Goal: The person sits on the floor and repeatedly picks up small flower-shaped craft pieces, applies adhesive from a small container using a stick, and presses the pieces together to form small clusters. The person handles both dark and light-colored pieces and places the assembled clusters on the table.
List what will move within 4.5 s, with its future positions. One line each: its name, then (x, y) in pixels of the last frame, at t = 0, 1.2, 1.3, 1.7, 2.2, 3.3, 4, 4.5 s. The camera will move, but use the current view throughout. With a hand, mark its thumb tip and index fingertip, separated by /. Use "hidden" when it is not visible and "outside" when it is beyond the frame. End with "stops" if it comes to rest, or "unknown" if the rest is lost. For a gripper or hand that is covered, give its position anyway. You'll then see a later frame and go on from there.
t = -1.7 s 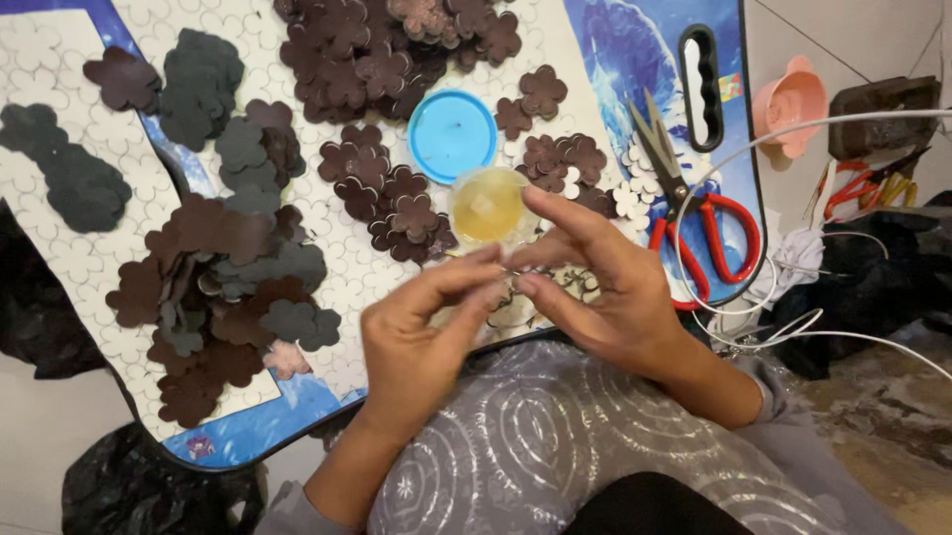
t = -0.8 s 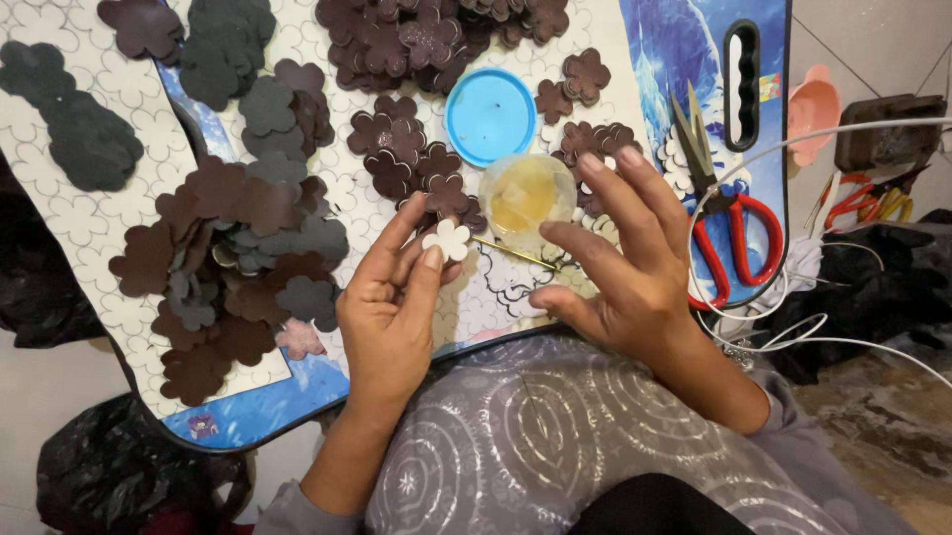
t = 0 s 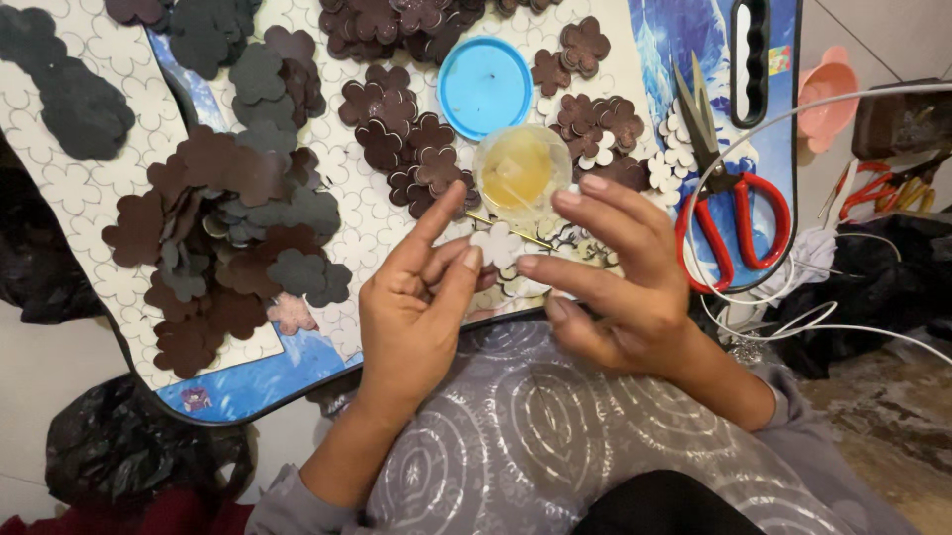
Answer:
clear plastic glue cup: (522, 171) (522, 171) (522, 171) (517, 140) stops
small brown flower with white back: (497, 245) (484, 253) (477, 252) (467, 244) (504, 268) (476, 242) (480, 239) (472, 239)
left hand: (473, 256)/(456, 188) (459, 259)/(431, 192) (454, 260)/(427, 194) (441, 254)/(416, 192) (483, 269)/(467, 192) (221, 153)/(205, 144) (131, 187)/(98, 165) (178, 40)/(164, 24)
right hand: (555, 293)/(533, 261) (543, 238)/(619, 144) (520, 246)/(622, 114) (498, 195)/(591, 58) (533, 258)/(556, 200) (510, 244)/(524, 205) (513, 238)/(530, 194) (508, 238)/(524, 200)

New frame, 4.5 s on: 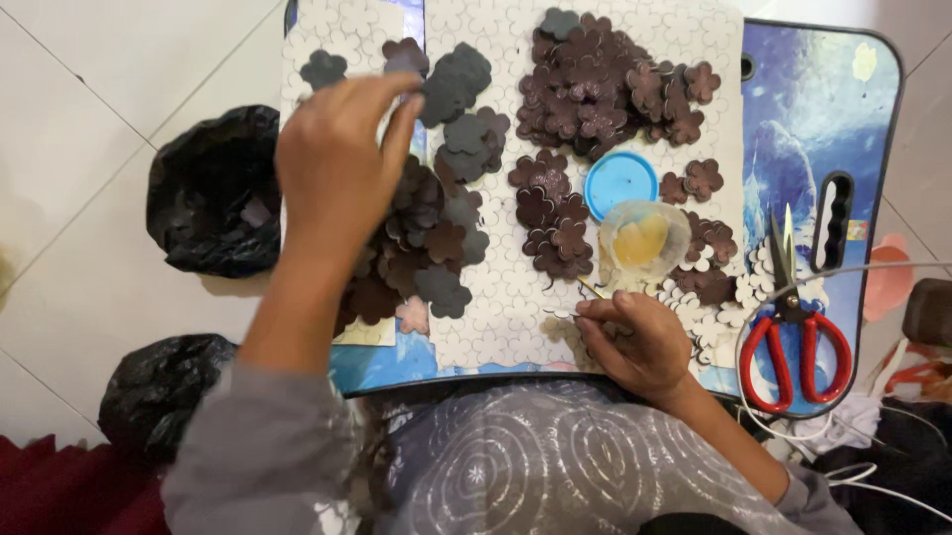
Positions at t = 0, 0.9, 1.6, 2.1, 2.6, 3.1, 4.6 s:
small brown flower with white back: (561, 311) (560, 307) (557, 304) (558, 304) (561, 305) (560, 307) (595, 339)
large dark brown flower cutout: (405, 58) (405, 58) (402, 34) (397, 21) hidden hidden (556, 324)
left hand: (410, 105)/(405, 93) (388, 54)/(377, 42) (377, 32)/(371, 14) (362, 24)/(357, 19) (438, 260)/(432, 245) (439, 286)/(447, 257) (518, 319)/(547, 293)
right hand: (587, 320)/(624, 290) (579, 318)/(615, 291) (576, 319)/(612, 290) (578, 316)/(616, 289) (582, 315)/(618, 288) (582, 312)/(617, 288) (622, 339)/(669, 249)

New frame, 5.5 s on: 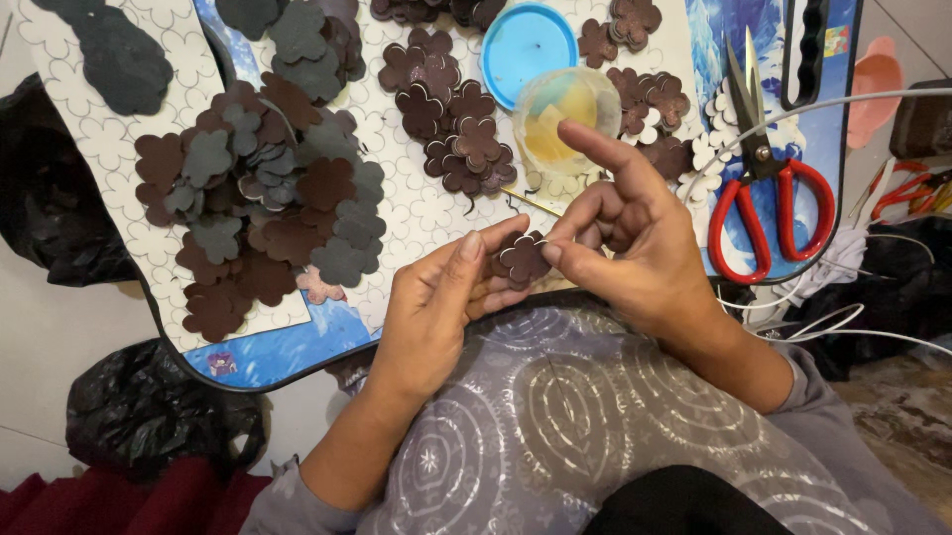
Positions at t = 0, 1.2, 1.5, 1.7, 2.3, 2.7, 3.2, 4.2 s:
left hand: (468, 239)/(519, 221) (510, 277)/(493, 205) (516, 280)/(500, 207) (515, 279)/(495, 201) (511, 268)/(489, 200) (501, 260)/(471, 188) (435, 113)/(341, 24) (500, 230)/(499, 194)
right hand: (548, 254)/(571, 127) (563, 256)/(589, 139) (540, 264)/(552, 150) (541, 260)/(553, 146) (538, 281)/(545, 163) (543, 277)/(555, 162) (603, 237)/(637, 140) (606, 124)/(659, 19)

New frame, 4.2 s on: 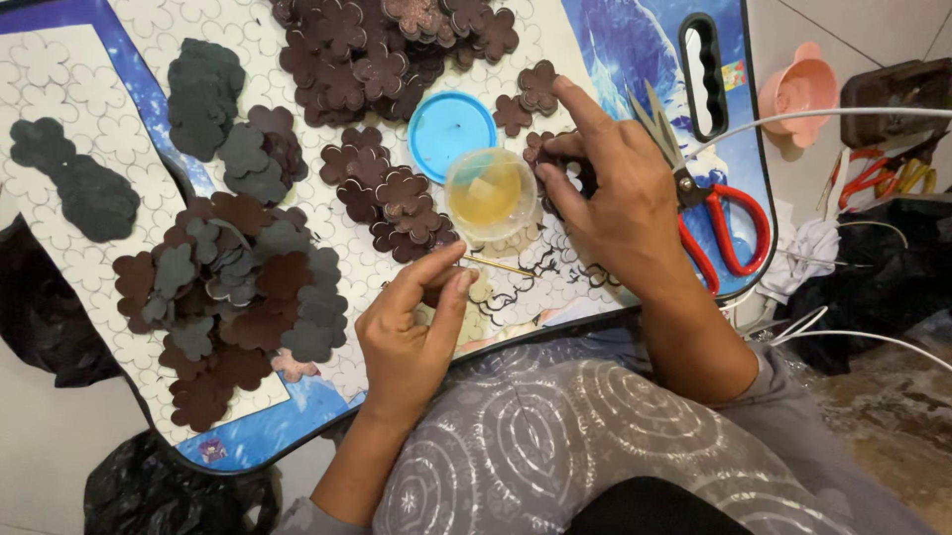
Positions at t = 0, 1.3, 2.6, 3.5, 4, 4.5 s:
small brown flower with white back: hidden (442, 255) (472, 272) (500, 296) (500, 272) (494, 278)
left hand: (460, 280)/(454, 247) (428, 263)/(412, 227) (457, 272)/(439, 218) (489, 291)/(489, 229) (284, 283)/(272, 275) (348, 287)/(317, 277)
right hand: (542, 170)/(563, 82) (473, 256)/(494, 196) (520, 292)/(484, 272) (520, 292)/(527, 226) (532, 269)/(544, 203) (523, 279)/(531, 215)

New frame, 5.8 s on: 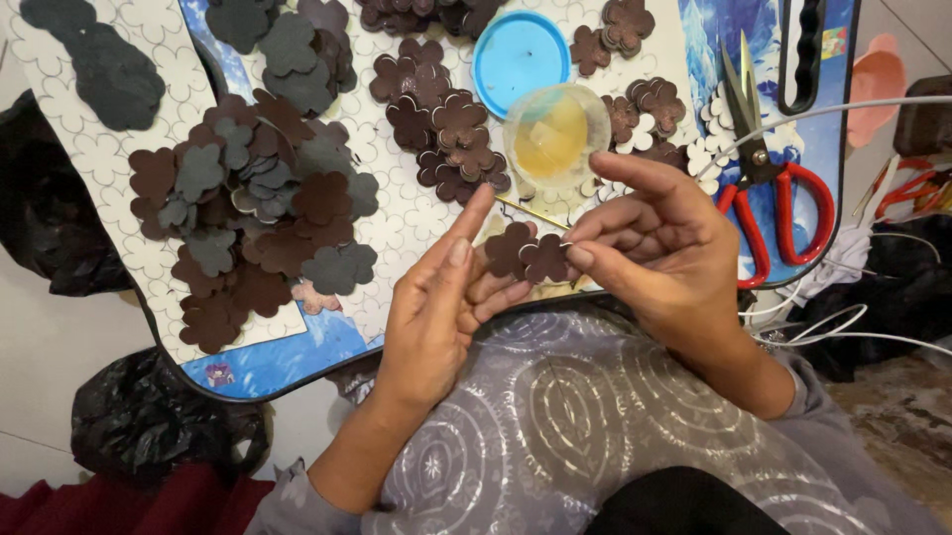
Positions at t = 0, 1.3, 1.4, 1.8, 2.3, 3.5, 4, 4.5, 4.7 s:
small brown flower with white back: (547, 259) (519, 253) (513, 254) (523, 251) (521, 253) hidden hidden hidden hidden
small brown flower with white back: hidden hidden hidden hidden hidden hidden hidden (594, 229) (525, 229)
left hand: (459, 243)/(486, 192) (513, 265)/(492, 192) (508, 262)/(489, 189) (510, 263)/(469, 182) (515, 265)/(468, 182) (416, 147)/(308, 52) (476, 227)/(458, 179) (577, 278)/(564, 199) (531, 244)/(524, 198)
right hand: (583, 249)/(603, 159) (564, 247)/(589, 159) (573, 243)/(600, 151) (550, 259)/(562, 164) (547, 260)/(559, 164) (657, 172)/(716, 104) (614, 158)/(656, 68) (635, 224)/(681, 126) (583, 219)/(610, 154)

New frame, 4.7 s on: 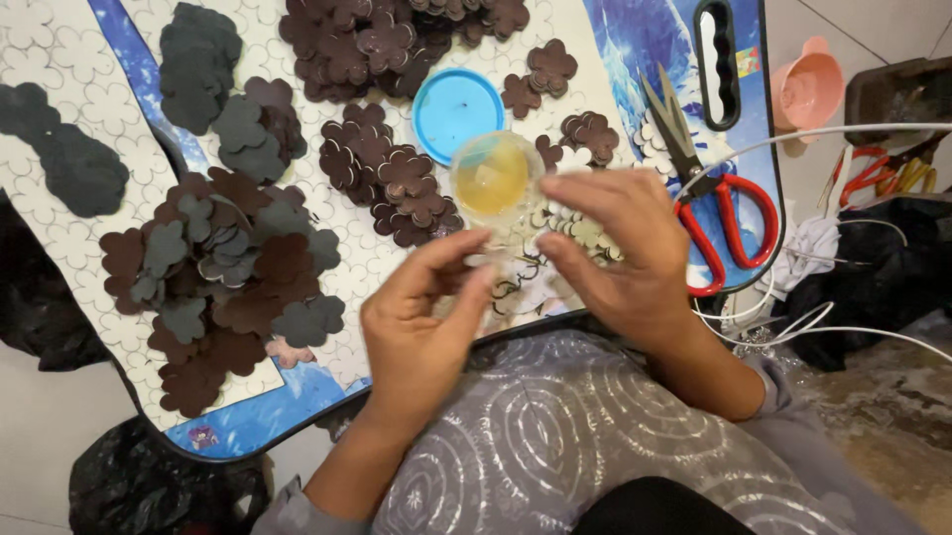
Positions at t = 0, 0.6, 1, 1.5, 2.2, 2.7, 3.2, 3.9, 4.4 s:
small brown flower with white back: (485, 260) (425, 259) (428, 255) (468, 260) (473, 261) (487, 278) (506, 289) (496, 275) (489, 280)
left hand: (493, 274)/(481, 231) (421, 276)/(415, 245) (425, 268)/(420, 239) (453, 272)/(430, 209) (455, 279)/(429, 215) (458, 287)/(445, 220) (461, 312)/(461, 285) (304, 276)/(266, 270) (252, 297)/(241, 285)
right hand: (539, 245)/(553, 183) (471, 243)/(481, 178) (485, 262)/(525, 216) (520, 288)/(486, 265) (515, 276)/(482, 261) (545, 247)/(533, 225) (535, 285)/(541, 223) (529, 274)/(530, 215) (520, 279)/(516, 221)

